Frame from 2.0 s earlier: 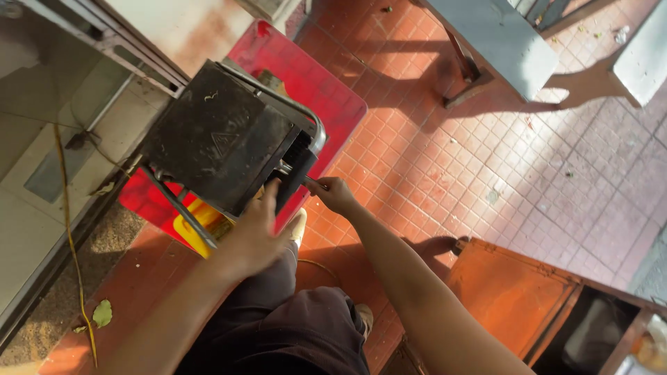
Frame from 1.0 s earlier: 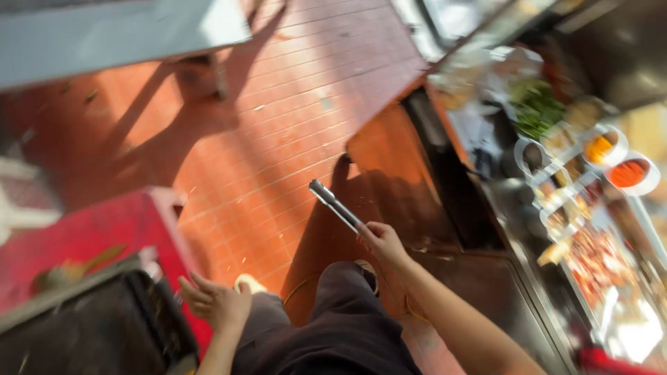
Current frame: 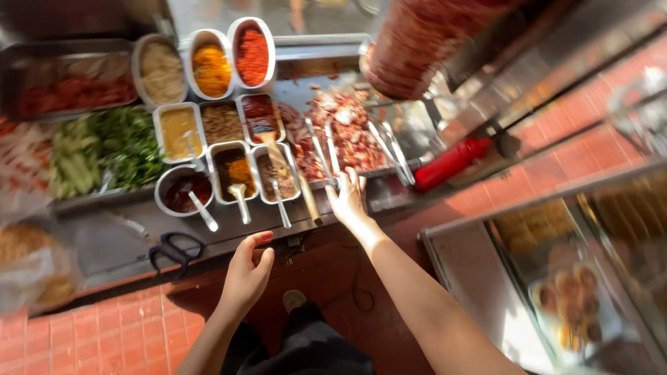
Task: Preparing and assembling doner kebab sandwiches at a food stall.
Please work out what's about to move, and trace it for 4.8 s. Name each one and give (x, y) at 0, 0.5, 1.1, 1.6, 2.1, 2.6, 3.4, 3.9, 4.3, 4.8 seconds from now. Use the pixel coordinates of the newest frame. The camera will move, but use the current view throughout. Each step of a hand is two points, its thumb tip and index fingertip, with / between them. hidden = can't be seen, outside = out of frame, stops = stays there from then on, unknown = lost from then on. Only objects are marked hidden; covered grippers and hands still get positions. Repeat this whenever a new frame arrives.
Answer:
metal tongs: (324, 152) (336, 167) stops
left hand: (275, 255)/(273, 238) (464, 340)/(470, 331) outside outside outside outside outside outside outside outside/(88, 372)
right hand: (330, 194)/(337, 180) outside outside outside outside outside outside (632, 369)/(649, 361) (372, 311)/(372, 301) (301, 251)/(298, 256)

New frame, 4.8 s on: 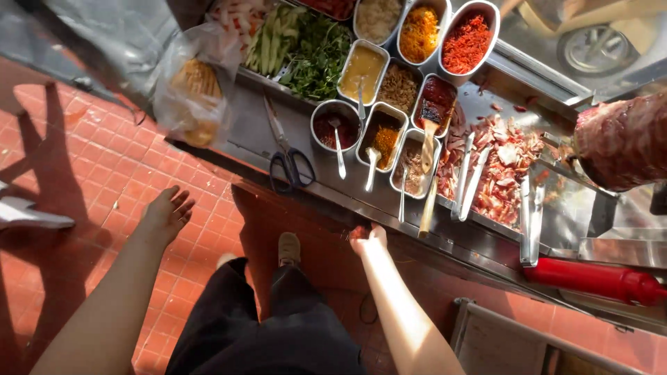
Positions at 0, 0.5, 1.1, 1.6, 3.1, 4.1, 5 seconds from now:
small clear plastic bag: hidden hidden (211, 176) (200, 183) (250, 216) (252, 237) (278, 228)
left hand: (177, 188)/(183, 188) (171, 138)/(178, 141) (142, 193)/(147, 197) (171, 190)/(172, 186) (205, 185)/(213, 204) (229, 184)/(225, 195) (240, 227)/(262, 219)
right hand: (373, 223)/(368, 225) (379, 234)/(372, 230) (366, 278)/(361, 278) (318, 280)/(308, 280) (268, 206)/(264, 207) (286, 250)/(302, 249) (308, 242)/(316, 226)

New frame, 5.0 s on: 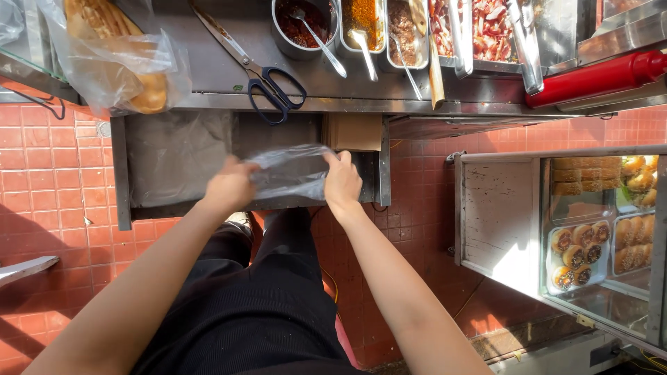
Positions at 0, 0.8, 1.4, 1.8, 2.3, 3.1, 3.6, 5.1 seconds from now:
small clear plastic bag: (289, 173) (277, 148) (277, 148) (277, 148) (277, 148) (277, 148) (277, 148) hidden
brown paper sleeve: (354, 131) (354, 131) (352, 130) (354, 163) (341, 169) outside outside outside
left hand: (256, 190)/(272, 171) (267, 169)/(272, 149) (319, 193)/(336, 176) (347, 198)/(343, 158) (331, 174)/(332, 161) outside outside outside
right hand: (328, 173)/(328, 153) (350, 153)/(357, 137) (354, 147)/(356, 146) (359, 165)/(359, 180) (373, 178)/(378, 166) (297, 316)/(299, 309) outside outside

